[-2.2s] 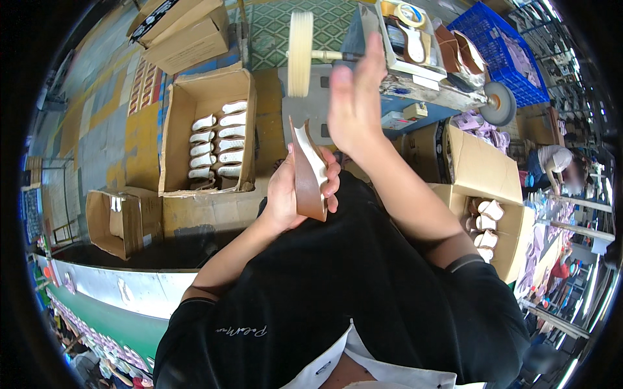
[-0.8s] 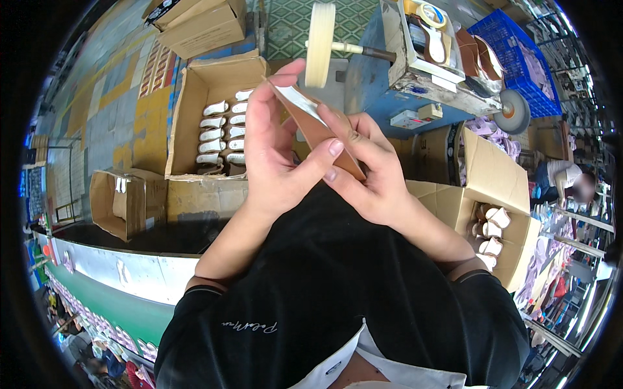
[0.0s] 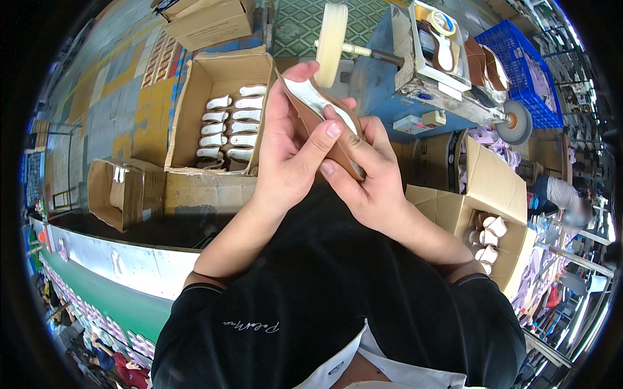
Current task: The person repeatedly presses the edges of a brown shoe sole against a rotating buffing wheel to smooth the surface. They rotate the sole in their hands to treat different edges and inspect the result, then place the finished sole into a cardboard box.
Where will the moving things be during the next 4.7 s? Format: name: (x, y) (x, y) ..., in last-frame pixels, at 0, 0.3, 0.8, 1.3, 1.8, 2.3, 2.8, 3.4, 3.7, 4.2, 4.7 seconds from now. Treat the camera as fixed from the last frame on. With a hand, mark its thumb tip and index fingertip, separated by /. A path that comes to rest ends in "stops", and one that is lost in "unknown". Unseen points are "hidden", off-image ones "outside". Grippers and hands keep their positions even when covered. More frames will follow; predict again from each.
brown and white wedge shoe sole: (323, 121) (321, 132) (326, 119) (318, 127) (331, 128) (331, 130) (329, 132) (329, 122) (326, 126) stops
left hand: (331, 114)/(312, 69) (289, 95)/(307, 80) (324, 110)/(314, 67) (274, 86)/(312, 69) (310, 104)/(320, 75) (296, 93)/(314, 71) (297, 95)/(316, 83) (340, 126)/(308, 70) (315, 99)/(308, 76) (342, 123)/(317, 73) (297, 87)/(309, 79)
right hand: (321, 170)/(327, 111) (317, 180)/(320, 121) (323, 171)/(330, 113) (320, 180)/(322, 121) (326, 179)/(328, 122) (328, 174)/(333, 118) (320, 181)/(320, 124) (333, 163)/(338, 112) (323, 173)/(322, 118) (331, 156)/(334, 109) (321, 173)/(318, 121)

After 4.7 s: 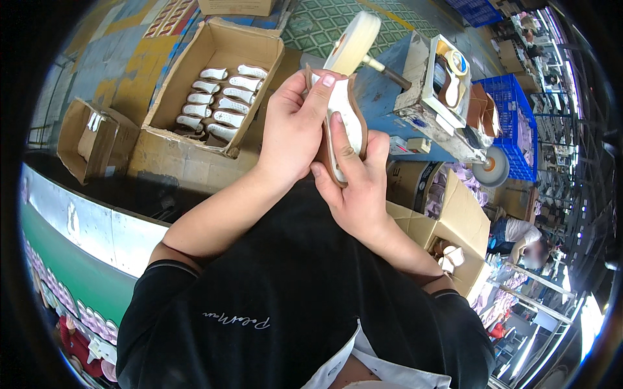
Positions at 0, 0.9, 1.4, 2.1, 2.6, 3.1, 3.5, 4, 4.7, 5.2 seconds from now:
brown and white wedge shoe sole: (341, 123) (342, 121) (342, 123) (349, 128) (346, 143) (354, 148) (342, 135) (322, 105) (320, 99) (343, 99)
left hand: (328, 78)/(339, 75) (326, 88)/(340, 68) (332, 103)/(334, 75) (336, 149)/(301, 64) (342, 172)/(319, 82) (349, 174)/(326, 91) (344, 153)/(323, 103) (314, 101)/(310, 99) (314, 92)/(311, 92) (330, 96)/(329, 94)
right hand: (320, 168)/(337, 117) (326, 165)/(350, 111) (323, 171)/(345, 114) (345, 163)/(353, 110) (356, 187)/(344, 124) (367, 189)/(353, 129) (369, 154)/(346, 129) (341, 114)/(338, 113) (334, 106)/(330, 107) (355, 110)/(360, 103)

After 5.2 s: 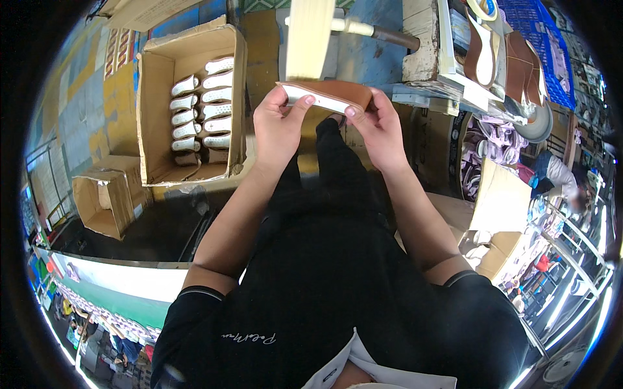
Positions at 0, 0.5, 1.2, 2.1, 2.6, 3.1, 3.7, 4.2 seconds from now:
brown and white wedge shoe sole: (327, 95) (323, 119) (290, 101) (302, 91) (306, 94) (310, 92) (314, 94) (318, 121)
left hand: (309, 97)/(306, 94) (301, 123)/(293, 114) (273, 99)/(263, 91) (280, 88)/(272, 83) (287, 92)/(281, 87) (291, 90)/(284, 86) (293, 91)/(287, 88) (297, 124)/(284, 115)
right hand: (347, 109)/(352, 91) (341, 143)/(352, 113) (307, 117)/(310, 108) (313, 108)/(324, 98) (318, 111)/(331, 98) (323, 109)/(335, 96) (326, 112)/(338, 101) (336, 139)/(350, 116)

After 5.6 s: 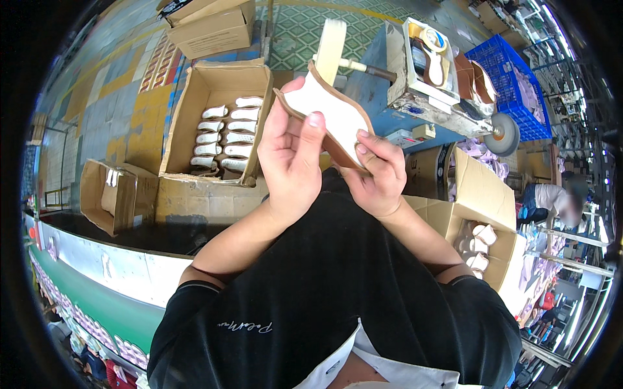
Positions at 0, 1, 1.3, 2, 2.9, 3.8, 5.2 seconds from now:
brown and white wedge shoe sole: (326, 114) (327, 127) (335, 125) (335, 120) (348, 136) (383, 123) (370, 160)
left hand: (315, 116)/(302, 82) (296, 104)/(310, 88) (313, 111)/(297, 86) (341, 133)/(291, 81) (347, 137)/(327, 92) (379, 165)/(349, 46) (350, 146)/(346, 58)
right hand: (341, 159)/(357, 151) (325, 173)/(337, 152) (331, 161)/(354, 138) (344, 162)/(360, 136) (351, 107)/(351, 122) (400, 82)/(380, 105) (388, 125)/(369, 142)

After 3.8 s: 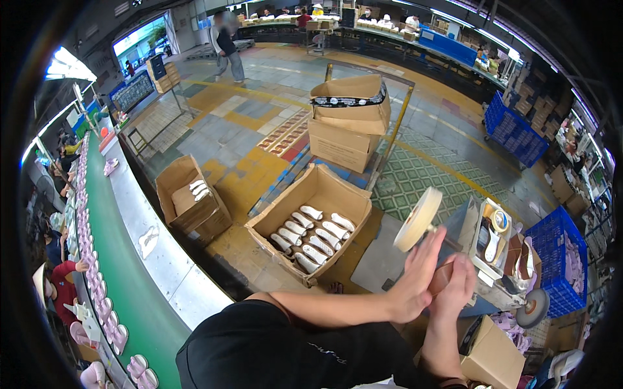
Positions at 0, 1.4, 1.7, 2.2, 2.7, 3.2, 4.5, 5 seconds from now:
brown and white wedge shoe sole: (441, 278) (424, 298) (428, 294) (428, 301) (416, 305) (462, 282) (417, 291) (411, 296)
left hand: (433, 296)/(441, 225) (421, 283)/(436, 231) (420, 276)/(439, 232) (435, 286)/(449, 229) (422, 270)/(448, 234) (406, 294)/(428, 251) (406, 294)/(414, 283) (402, 298)/(410, 289)
right hand: (460, 255)/(443, 267) (443, 281)/(427, 289) (454, 273)/(437, 280) (447, 283)/(429, 291) (442, 279)/(424, 284) (498, 267)/(484, 267) (418, 295)/(425, 288) (419, 296)/(418, 293)

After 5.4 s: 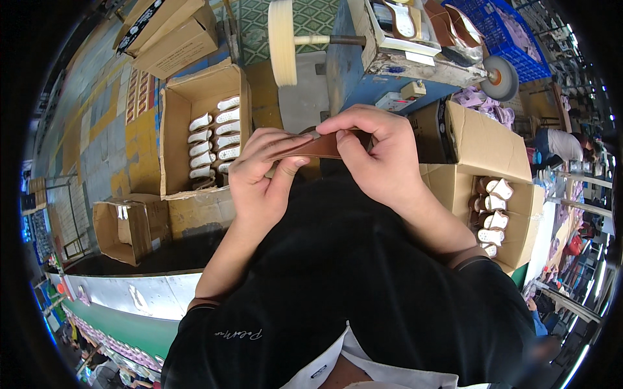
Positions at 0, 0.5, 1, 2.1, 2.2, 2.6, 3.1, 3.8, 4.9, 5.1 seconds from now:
right hand: (339, 132)/(326, 126) (336, 139)/(334, 126) (325, 151)/(315, 134) (346, 134)/(333, 123) (343, 136)/(331, 124) (325, 155)/(311, 133) (331, 149)/(321, 127) (338, 143)/(327, 119) (352, 126)/(343, 102) (354, 126)/(350, 104)

